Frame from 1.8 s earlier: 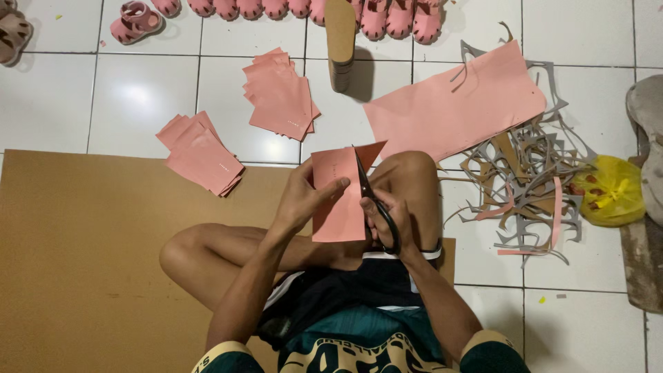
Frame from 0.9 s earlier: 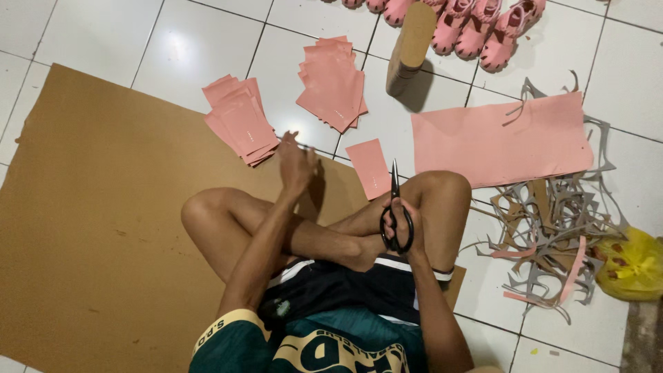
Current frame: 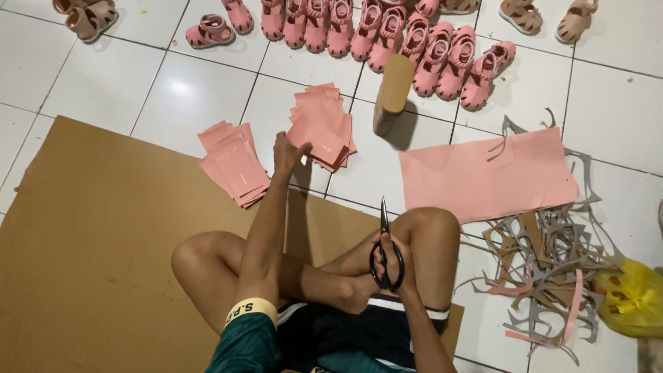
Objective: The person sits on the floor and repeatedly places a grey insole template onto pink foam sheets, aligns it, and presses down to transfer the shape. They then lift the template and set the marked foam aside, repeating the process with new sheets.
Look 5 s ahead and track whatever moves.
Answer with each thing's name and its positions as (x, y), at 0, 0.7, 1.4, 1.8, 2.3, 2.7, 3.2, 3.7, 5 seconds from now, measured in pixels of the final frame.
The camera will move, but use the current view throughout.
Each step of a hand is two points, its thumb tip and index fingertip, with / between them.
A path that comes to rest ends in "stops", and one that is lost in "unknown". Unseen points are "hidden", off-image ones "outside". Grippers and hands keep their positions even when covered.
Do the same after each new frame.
black scissors: (385, 243) (383, 241) (408, 165) (401, 167) (390, 167) (387, 168) stops
pink foam sheet: (318, 133) (327, 115) (322, 123) stops
grey and tan insole template: (396, 83) (396, 83) (396, 83) (396, 83) (396, 83) (396, 83) (396, 83) (398, 82) (429, 64)
left hand: (316, 140)/(284, 124) (316, 104)/(308, 93) (333, 191)/(327, 175) (314, 220)/(310, 209) (242, 204)/(241, 198) (285, 191)/(280, 183) (289, 195)/(284, 188) (289, 194)/(285, 188) (266, 177)/(244, 168)
right hand: (386, 235)/(373, 243) (384, 232)/(372, 240) (390, 172)/(408, 165) (391, 182)/(413, 159) (383, 185)/(405, 163) (369, 179)/(382, 162) (383, 135)/(405, 124) (391, 89)/(425, 77) (417, 93)/(433, 81)

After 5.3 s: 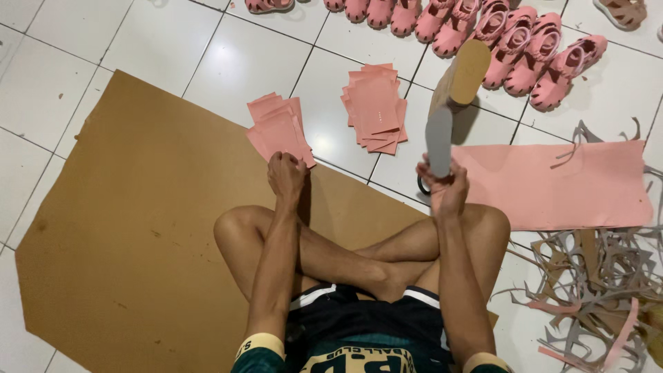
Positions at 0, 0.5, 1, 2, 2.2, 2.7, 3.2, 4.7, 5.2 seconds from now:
pink foam sheet: (285, 139) (364, 183) (373, 210) (364, 213) (365, 203) (364, 207) stops
grey and tan insole template: (439, 140) (423, 154) (405, 172) (439, 201) (421, 205) (424, 209) (378, 250) (375, 244) (371, 246)
left hand: (301, 158)/(293, 157) (333, 177)/(326, 184) (350, 213)/(350, 207) (337, 213)/(336, 210) (339, 208)/(338, 200) (336, 206)/(338, 199) (364, 233)/(368, 222) (370, 248)/(367, 223) (366, 246)/(363, 231)
right hand: (456, 164)/(439, 152) (423, 171)/(422, 164) (397, 176)/(393, 179) (431, 209)/(429, 207) (416, 212)/(417, 212) (415, 211)/(419, 211) (377, 253)/(384, 243) (387, 248)/(388, 235) (380, 254)/(384, 240)

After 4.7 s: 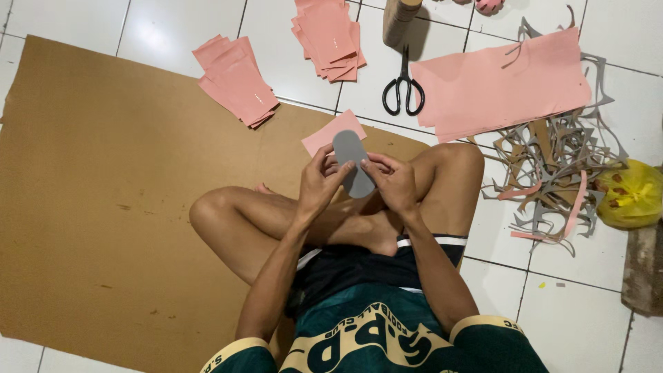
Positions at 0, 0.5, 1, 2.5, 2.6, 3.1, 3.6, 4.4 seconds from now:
grey and tan insole template: (353, 164) (349, 166) (349, 166) (389, 124) (384, 122) (382, 128) (347, 134) (338, 137)
left hand: (348, 165)/(341, 144) (344, 165)/(339, 153) (343, 167)/(338, 153) (297, 147)/(288, 140) (311, 150)/(299, 132) (319, 149)/(310, 133) (311, 170)/(312, 150) (310, 169)/(312, 152)
right hand: (365, 164)/(364, 154) (359, 169)/(360, 157) (359, 169)/(360, 158) (403, 132)/(409, 121) (400, 125)/(406, 114) (398, 125)/(399, 118) (358, 130)/(364, 118) (350, 132)/(355, 121)

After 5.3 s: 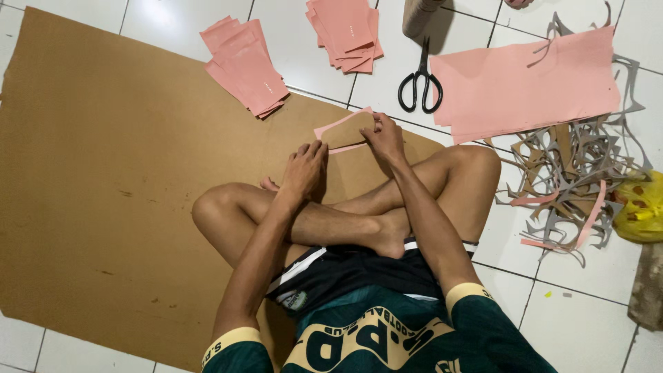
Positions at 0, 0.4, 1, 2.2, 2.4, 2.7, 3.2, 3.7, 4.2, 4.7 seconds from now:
pink foam sheet: (346, 131) (346, 130) (346, 131) (352, 143) (353, 148) (369, 132) (360, 100) (383, 27) (379, 25) (385, 19)
grey and tan insole template: (348, 131) (348, 131) (348, 132) (351, 144) (349, 147) (353, 136) (362, 104) (384, 32) (380, 32) (386, 24)
left hand: (319, 164)/(323, 144) (317, 164)/(323, 144) (319, 165)/(324, 146) (339, 164)/(330, 145) (341, 167)/(328, 153) (323, 160)/(350, 158) (352, 160)/(351, 152) (327, 111)/(341, 95) (308, 111)/(339, 90) (358, 123)/(360, 110)
right hand: (359, 128)/(368, 117) (367, 127)/(379, 118) (368, 128)/(378, 111) (361, 142)/(381, 133) (396, 122)/(390, 122) (367, 128)/(370, 139) (389, 115)/(380, 104) (411, 73)/(409, 45) (414, 67)/(405, 48) (417, 61)/(407, 49)

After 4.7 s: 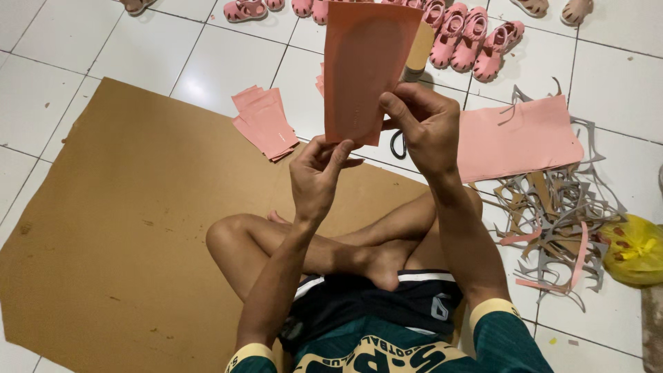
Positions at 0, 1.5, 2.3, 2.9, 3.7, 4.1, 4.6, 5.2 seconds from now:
pink foam sheet: (365, 73) (350, 169) (331, 178) (336, 178) (336, 181) (336, 170) (351, 189) (347, 126)
grey and tan insole template: (365, 75) hidden hidden hidden hidden hidden hidden (348, 127)
left hand: (347, 144)/(350, 137) (351, 237)/(337, 199) (341, 201)/(329, 183) (345, 229)/(342, 202) (345, 231)/(340, 197) (348, 239)/(339, 206) (357, 218)/(341, 198) (344, 157)/(348, 159)
right hand: (386, 96)/(381, 91) (326, 184)/(337, 156) (343, 204)/(354, 186) (321, 208)/(325, 179) (323, 210)/(325, 181) (308, 177)/(314, 152) (356, 172)/(361, 161) (375, 163)/(371, 160)

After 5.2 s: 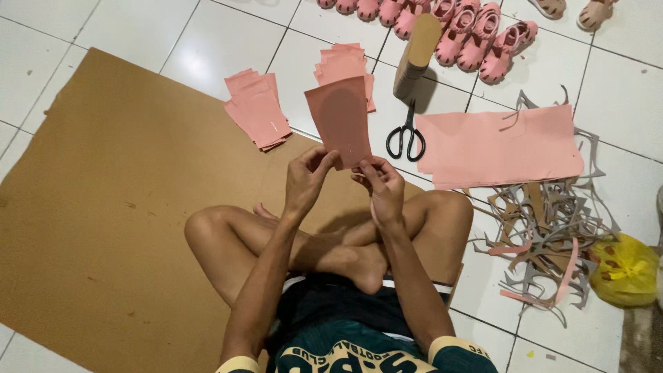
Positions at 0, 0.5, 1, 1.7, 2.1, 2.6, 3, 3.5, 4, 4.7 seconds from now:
pink foam sheet: (341, 121) (345, 110) (237, 94) (214, 139) stops
grey and tan insole template: (341, 123) (346, 114) (234, 98) hidden hidden hidden hidden hidden hidden hidden
stack of pink foam sheets: (257, 109) (257, 109) (257, 109) (257, 109) (257, 109) (258, 104) (284, 88) stops
pink foam sheet: hidden hidden hidden (267, 115) (267, 115) (269, 118) (294, 100) (297, 97) (315, 93) (320, 148)
left hand: (334, 155)/(339, 156) (331, 160)/(331, 142) (238, 149)/(232, 132) (263, 168)/(259, 171) (278, 129)/(260, 128) (273, 121)/(238, 120) (281, 97)/(266, 88) (300, 107)/(280, 101) (308, 111)/(304, 100) (314, 166)/(307, 155)
right hand: (366, 163)/(362, 159) (366, 162)/(360, 157) (351, 175)/(346, 169) (348, 191)/(345, 190) (371, 157)/(369, 155) (356, 157)/(355, 156) (351, 167)/(352, 167) (352, 169)/(352, 168) (350, 168)/(352, 169) (410, 53)/(431, 36)

